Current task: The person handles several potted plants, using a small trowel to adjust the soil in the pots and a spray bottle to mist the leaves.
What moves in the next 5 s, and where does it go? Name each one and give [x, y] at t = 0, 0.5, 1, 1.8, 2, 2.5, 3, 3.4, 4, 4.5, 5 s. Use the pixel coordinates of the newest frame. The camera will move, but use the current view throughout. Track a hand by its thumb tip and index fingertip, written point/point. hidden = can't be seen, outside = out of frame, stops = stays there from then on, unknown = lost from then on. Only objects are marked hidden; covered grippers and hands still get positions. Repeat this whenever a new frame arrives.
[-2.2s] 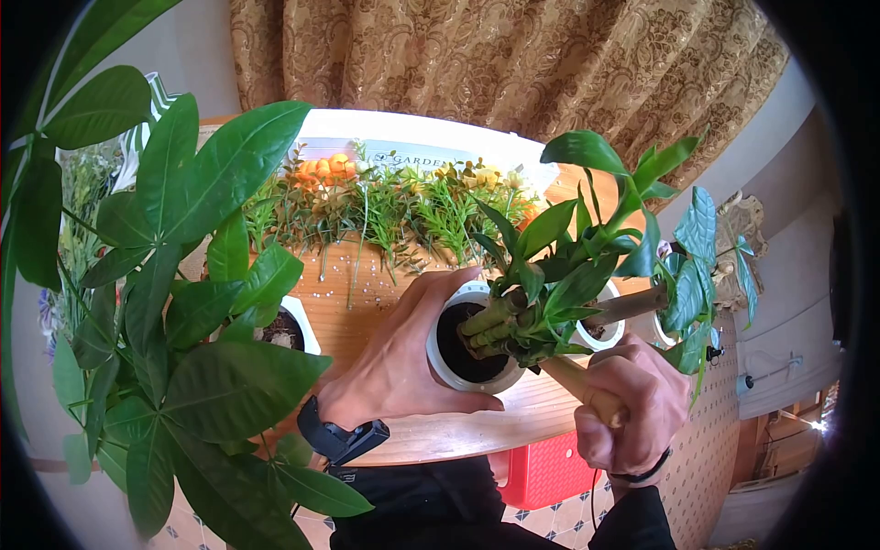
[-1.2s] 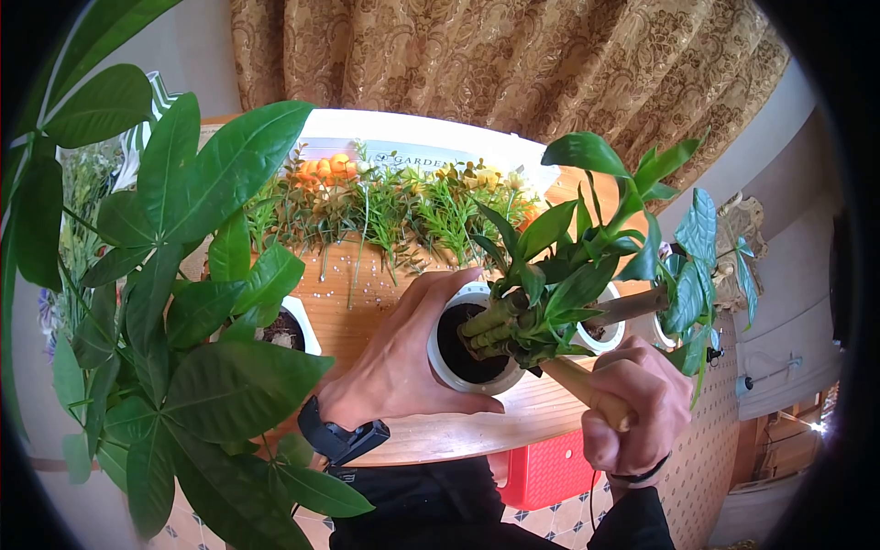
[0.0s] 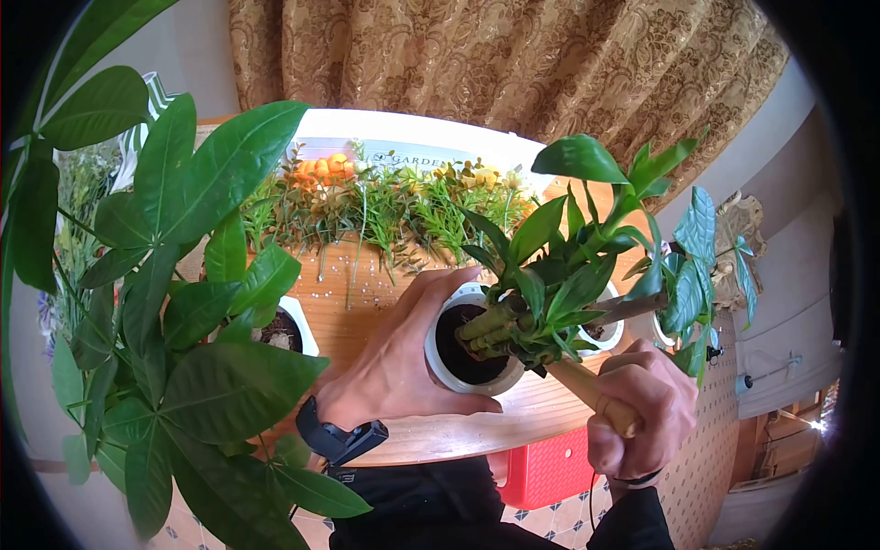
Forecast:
right hand: [559, 412]/[602, 367] [556, 414]/[601, 364] [559, 406]/[599, 357] [559, 413]/[598, 368] [558, 407]/[595, 362] [552, 408]/[592, 362] [562, 413]/[612, 363] [568, 405]/[612, 354] [569, 410]/[611, 367] [587, 425]/[615, 373] [588, 417]/[611, 371]

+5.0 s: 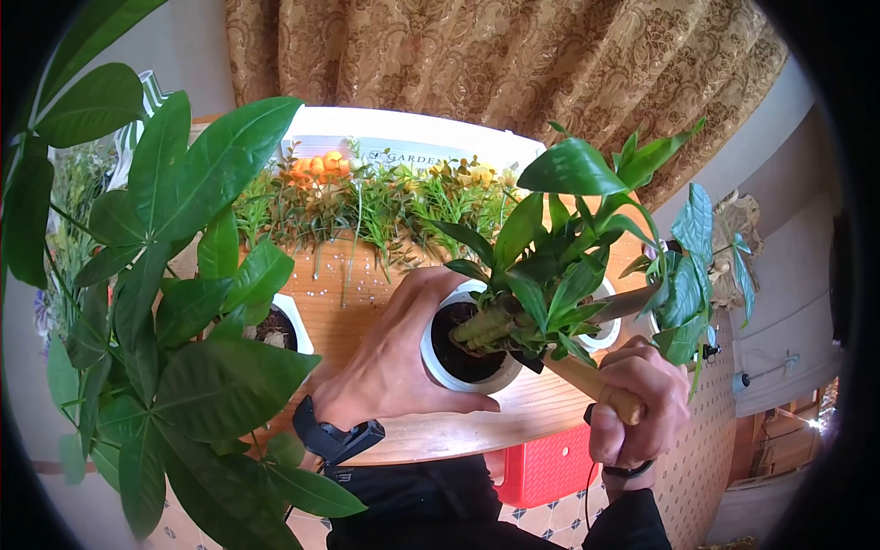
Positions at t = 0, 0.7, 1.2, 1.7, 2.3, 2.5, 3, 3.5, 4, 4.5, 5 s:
right hand: [585, 415]/[608, 369] [574, 395]/[612, 354] [572, 390]/[610, 347] [578, 398]/[615, 356] [573, 403]/[612, 355] [575, 401]/[614, 351] [576, 394]/[616, 348] [572, 396]/[611, 349] [586, 398]/[623, 355] [595, 402]/[632, 357] [581, 397]/[618, 352]

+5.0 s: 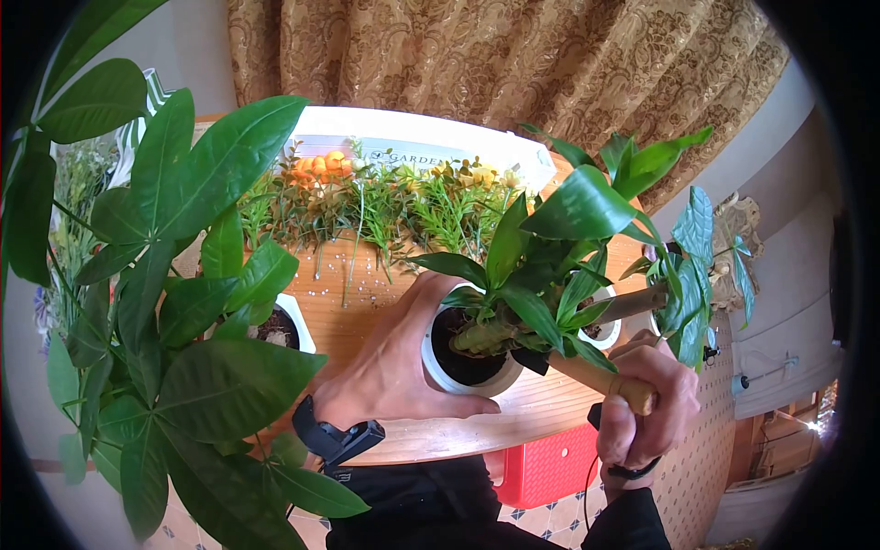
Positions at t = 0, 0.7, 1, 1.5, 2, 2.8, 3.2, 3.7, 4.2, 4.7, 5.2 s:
right hand: [583, 397]/[619, 353] [578, 393]/[613, 351] [578, 396]/[619, 353] [579, 396]/[612, 357] [580, 391]/[609, 356] [590, 384]/[618, 345] [587, 393]/[616, 352] [598, 412]/[625, 360] [598, 419]/[617, 367] [589, 413]/[611, 362] [575, 399]/[610, 351]

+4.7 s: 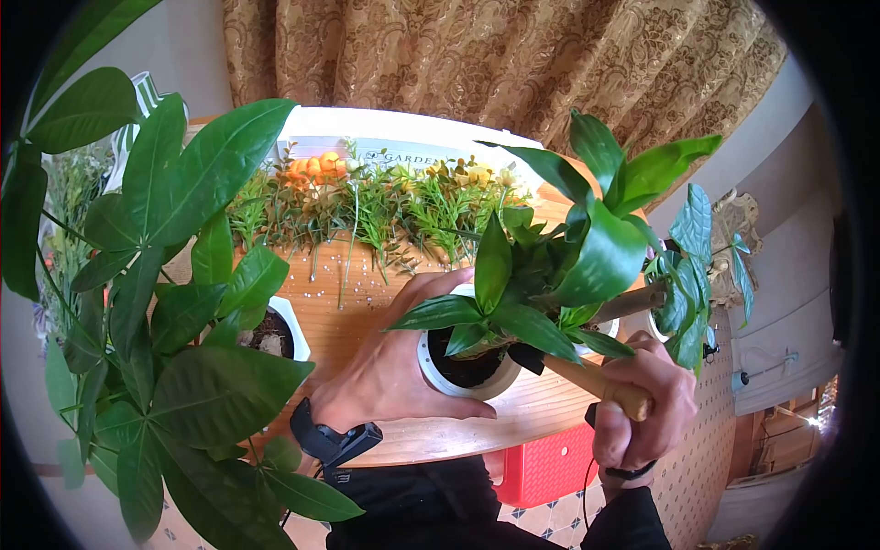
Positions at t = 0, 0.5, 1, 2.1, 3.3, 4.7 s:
left hand: [477, 417]/[475, 280] [477, 419]/[475, 280] [477, 419]/[474, 279] [476, 405]/[482, 274] [476, 415]/[474, 297] [494, 408]/[485, 309]
right hand: [585, 416]/[608, 364] [572, 401]/[606, 353] [592, 406]/[616, 356] [586, 409]/[610, 363] [583, 420]/[600, 365] [594, 412]/[608, 364]

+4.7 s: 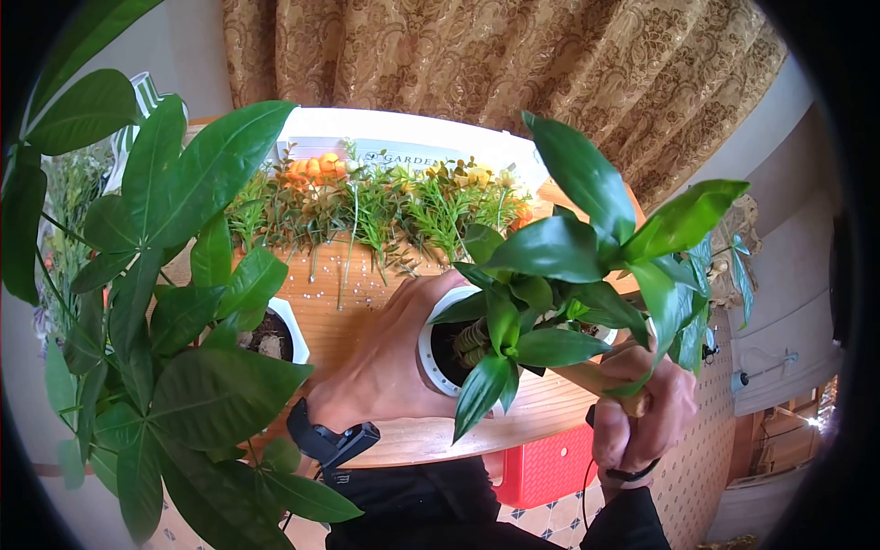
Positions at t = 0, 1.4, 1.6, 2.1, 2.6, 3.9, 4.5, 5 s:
small trowel with wooden handle: [568, 370] [578, 374] [573, 375] [571, 375] [573, 376] [588, 383] stops
left hand: [492, 409]/[483, 311] [478, 424]/[482, 380] [484, 422]/[491, 367] [496, 418]/[507, 329] [489, 412]/[484, 284] [477, 420]/[468, 281] [476, 410]/[468, 272] [478, 409]/[469, 269]
right hand: [592, 414]/[606, 366] [598, 418]/[613, 370] [592, 410]/[605, 362] [590, 417]/[607, 368] [595, 413]/[607, 363] [586, 415]/[605, 367] [587, 412]/[611, 360] [586, 418]/[618, 351]

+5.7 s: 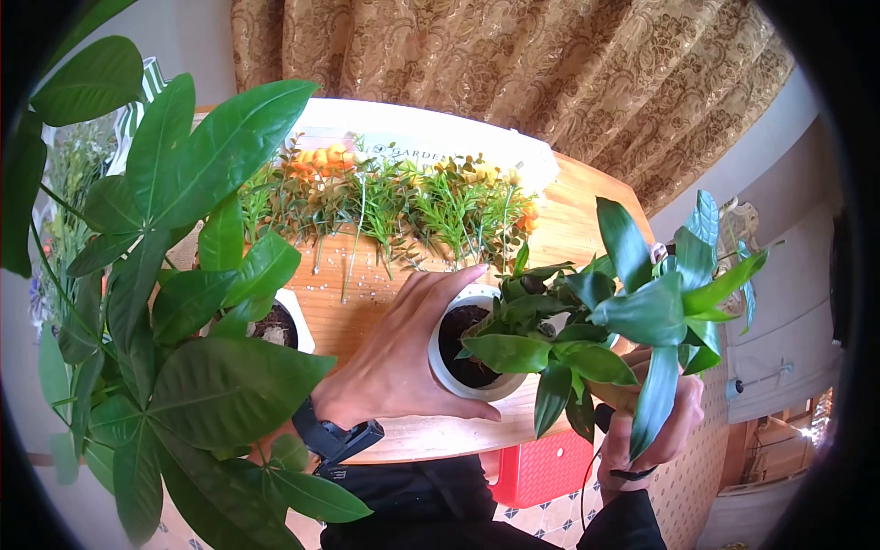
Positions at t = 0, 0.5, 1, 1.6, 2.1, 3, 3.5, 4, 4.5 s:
small trowel with wooden handle: [595, 389] [599, 391] [601, 389] [608, 391] [607, 388] [607, 383] [628, 394] [632, 426] [611, 429]
right hand: [580, 438]/[617, 364] [591, 436]/[619, 381] [602, 422]/[625, 370] [603, 405]/[611, 369] [612, 412]/[626, 371] [619, 394]/[625, 362] [656, 437]/[669, 382] [643, 468]/[656, 415] [594, 457]/[617, 435]

